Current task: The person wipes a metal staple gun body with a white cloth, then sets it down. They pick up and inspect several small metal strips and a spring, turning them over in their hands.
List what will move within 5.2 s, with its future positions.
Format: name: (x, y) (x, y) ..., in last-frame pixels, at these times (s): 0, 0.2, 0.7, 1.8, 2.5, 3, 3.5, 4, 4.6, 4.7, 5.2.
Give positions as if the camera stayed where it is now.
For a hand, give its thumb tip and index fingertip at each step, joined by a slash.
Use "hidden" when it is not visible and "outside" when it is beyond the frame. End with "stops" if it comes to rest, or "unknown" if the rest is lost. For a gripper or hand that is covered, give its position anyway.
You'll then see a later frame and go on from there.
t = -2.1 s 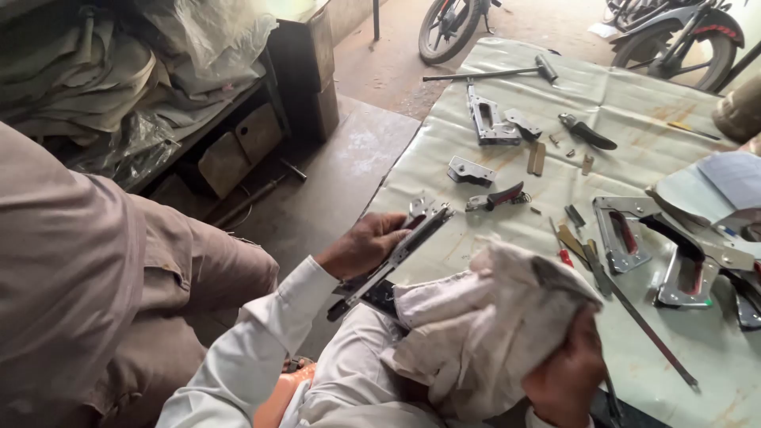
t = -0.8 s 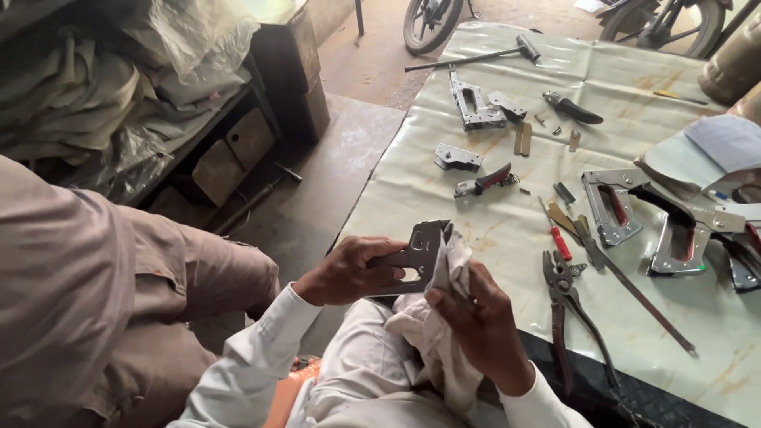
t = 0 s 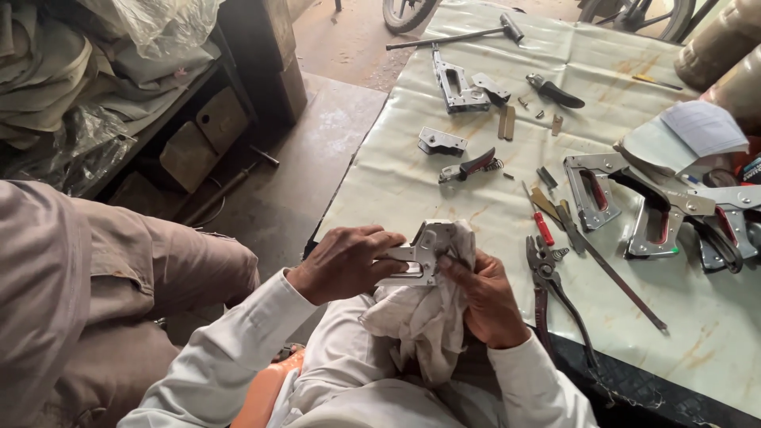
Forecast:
metal staple gun body: (416, 258) (421, 262) (432, 254) (412, 218) (419, 196) (412, 188) (413, 169) (398, 217) (407, 217) (404, 219) (379, 206)
white cloth: (428, 309) (430, 312) (430, 308) (438, 303) (432, 319) (423, 344) (436, 333) (440, 307) (444, 301) (444, 301) (452, 302)
left hand: (404, 272)/(405, 243) (408, 277)/(409, 246) (411, 257)/(409, 233) (398, 236)/(394, 218) (419, 210)/(418, 211) (420, 190)/(418, 189) (415, 190)/(413, 185) (379, 219)/(403, 202) (386, 219)/(405, 201) (382, 219)/(404, 202) (358, 204)/(375, 189)
right hand: (448, 261)/(440, 250) (450, 261)/(444, 251) (465, 259)/(454, 249) (474, 257)/(472, 247) (446, 261)/(467, 242) (414, 293)/(440, 252) (430, 281)/(449, 261) (453, 238)/(473, 217) (423, 264)/(437, 229) (426, 272)/(436, 232) (490, 252)/(499, 241)

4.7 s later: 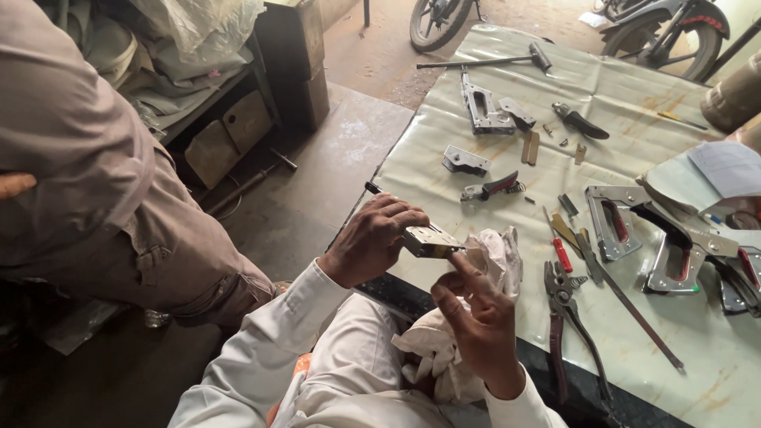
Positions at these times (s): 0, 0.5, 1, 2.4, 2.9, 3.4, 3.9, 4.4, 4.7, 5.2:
metal staple gun body: (424, 238) (401, 223) (411, 226) (383, 221) (386, 225) (399, 245) (414, 216) (409, 228) (403, 219) (384, 208)
white cloth: (458, 323) (467, 325) (472, 317) (462, 304) (462, 310) (441, 315) (425, 316) (414, 324) (418, 323) (425, 316)
small red-handled screwdriver: (558, 247) (558, 247) (561, 254) (499, 290) (500, 289) (454, 265) (451, 255) (449, 265) (448, 268) (474, 279)
left hand: (402, 235)/(425, 221) (379, 219)/(398, 206) (388, 221)/(412, 209) (368, 219)/(384, 206) (375, 225)/(386, 213) (387, 237)/(402, 232) (395, 192)/(349, 149) (412, 196)/(424, 186) (395, 183)/(413, 180) (365, 174)/(397, 185)
right hand: (442, 292)/(455, 253) (509, 278)/(518, 267) (562, 275)/(578, 273) (498, 312)/(504, 297) (508, 301)/(517, 283) (451, 283)/(449, 265) (442, 273)/(436, 257) (438, 267)/(438, 265) (443, 279)/(439, 274) (457, 280)/(462, 269)

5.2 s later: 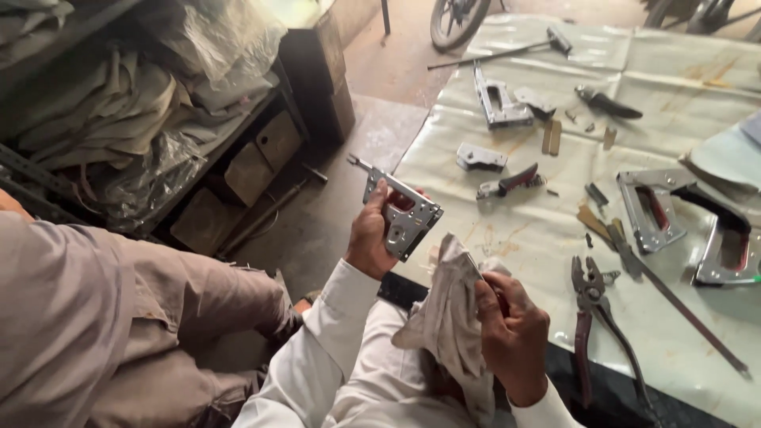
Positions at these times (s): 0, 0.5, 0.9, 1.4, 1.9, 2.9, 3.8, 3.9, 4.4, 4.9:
metal staple gun body: (402, 214) (412, 225) (416, 225) (409, 222) (408, 182) (414, 214) (430, 223) (430, 221) (438, 225) (439, 226)
white cloth: (449, 321) (440, 319) (442, 319) (421, 340) (437, 326) (478, 306) (464, 329) (464, 328) (465, 325) (468, 320)
small red-handled screwdriver: (487, 283) (465, 256) (459, 257) (474, 295) (497, 270) (549, 213) (523, 236) (521, 239) (496, 238) (499, 271)
left hand: (380, 181)/(413, 189) (397, 193)/(412, 200) (405, 192)/(420, 203) (390, 193)/(402, 203) (383, 151)/(412, 160) (388, 191)/(405, 196) (414, 200)/(431, 205) (411, 198)/(427, 205) (422, 203)/(439, 210) (423, 204)/(443, 211)
right hand: (477, 283)/(483, 271) (467, 265)/(472, 256) (460, 267)/(453, 261) (471, 300)/(465, 284) (470, 343)/(474, 340) (516, 211)/(507, 199) (465, 252)/(463, 246) (484, 252)/(478, 247) (470, 241)/(490, 213) (503, 279)/(502, 267)

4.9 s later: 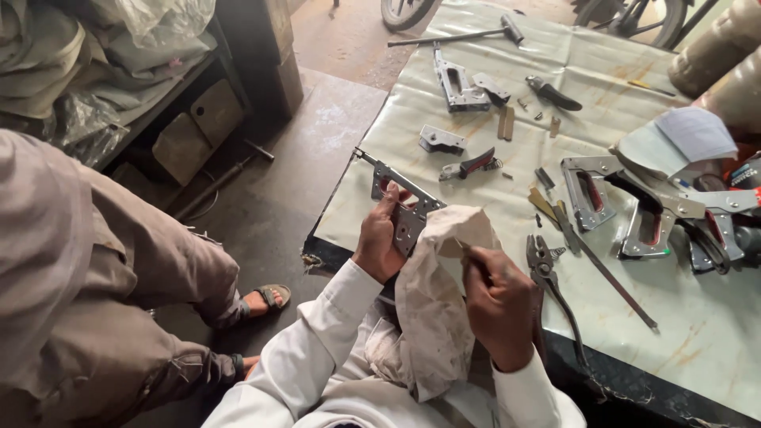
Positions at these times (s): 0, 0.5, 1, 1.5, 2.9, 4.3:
metal staple gun body: (407, 208) (410, 196) (370, 174) (398, 185) (402, 185) (387, 184)
white cloth: (435, 300) (432, 311) (433, 308) (424, 309) (425, 317) (433, 312)
small red-handled screwdriver: (468, 251) (472, 228) hidden hidden hidden hidden
left hand: (391, 186)/(411, 193) (399, 179)/(414, 188) (349, 155)/(373, 167) (384, 171)/(398, 189) (391, 176)/(403, 194) (372, 170)/(388, 194)
right hand: (472, 259)/(472, 247) (451, 228)/(458, 198) (445, 247)/(454, 259) (429, 232)/(443, 250) (435, 258)/(440, 271) (459, 267)/(454, 279)

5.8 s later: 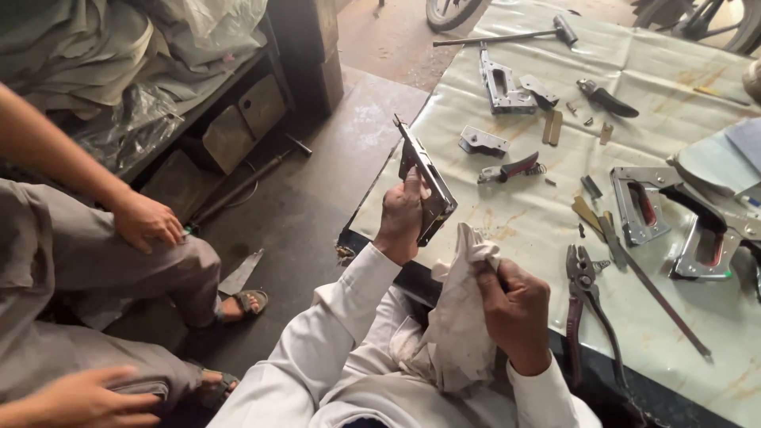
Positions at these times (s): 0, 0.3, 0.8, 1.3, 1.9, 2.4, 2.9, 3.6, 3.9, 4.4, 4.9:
metal staple gun body: (426, 188) (430, 188) (426, 185) (423, 190) (421, 192) (430, 194) (437, 198) (437, 215) (425, 209) (425, 203) (428, 209)
white cloth: (459, 315) (456, 314) (450, 314) (453, 314) (458, 307) (458, 309) (458, 304) (460, 302) (475, 300) (447, 301) (449, 300)
left hand: (412, 168)/(432, 185) (420, 174)/(430, 192) (418, 173)/(429, 188) (413, 175)/(427, 192) (408, 176)/(421, 198) (418, 177)/(425, 204) (427, 179)/(432, 207) (433, 189)/(443, 213) (426, 194)/(447, 207) (429, 199)/(445, 201) (434, 203)/(452, 210)
right hand: (479, 264)/(486, 285) (467, 255)/(477, 268) (462, 261)/(469, 269) (464, 261)/(467, 273) (476, 259)/(469, 259) (471, 257)/(464, 255) (478, 254)/(479, 237) (461, 259)/(464, 266) (515, 245)/(509, 262) (452, 250)/(449, 231) (458, 255)/(453, 235)

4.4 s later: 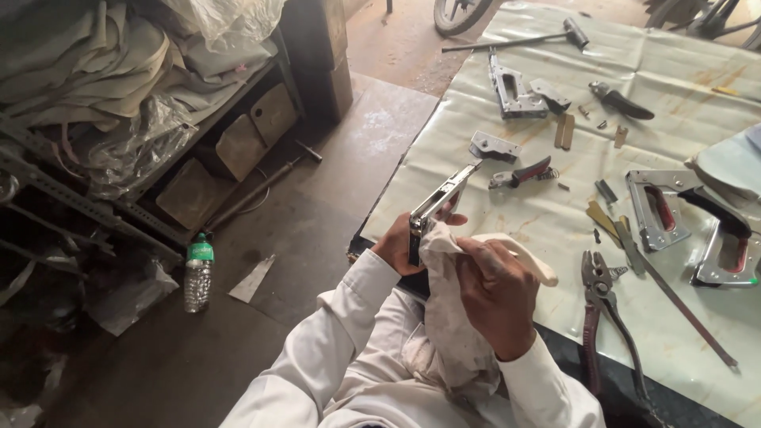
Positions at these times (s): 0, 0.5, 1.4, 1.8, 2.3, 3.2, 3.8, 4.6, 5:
metal staple gun body: (435, 209) (438, 215) (422, 204) (431, 196) (430, 195) (419, 191) (420, 199) (452, 203) (449, 209)
white cloth: (459, 309) (462, 308) (466, 317) (451, 319) (461, 320) (511, 281) (509, 292) (481, 298) (498, 302)
small red-handled screwdriver: hidden hidden (506, 277) hidden hidden hidden (676, 255) (687, 309) (687, 309)
left hand: (439, 205)/(456, 207) (445, 209)/(463, 216) (420, 181)/(426, 211) (422, 178)/(425, 206) (429, 189)/(419, 194) (421, 188)/(406, 192) (419, 190)/(413, 198) (455, 207)/(450, 212) (449, 205)/(444, 210)
right hand: (464, 258)/(461, 239) (471, 262)/(466, 243) (516, 271)/(510, 259) (487, 272)/(483, 256) (509, 280)/(505, 262) (593, 223)/(605, 201) (618, 267)/(632, 251) (496, 252)/(487, 247) (543, 246)/(515, 239)

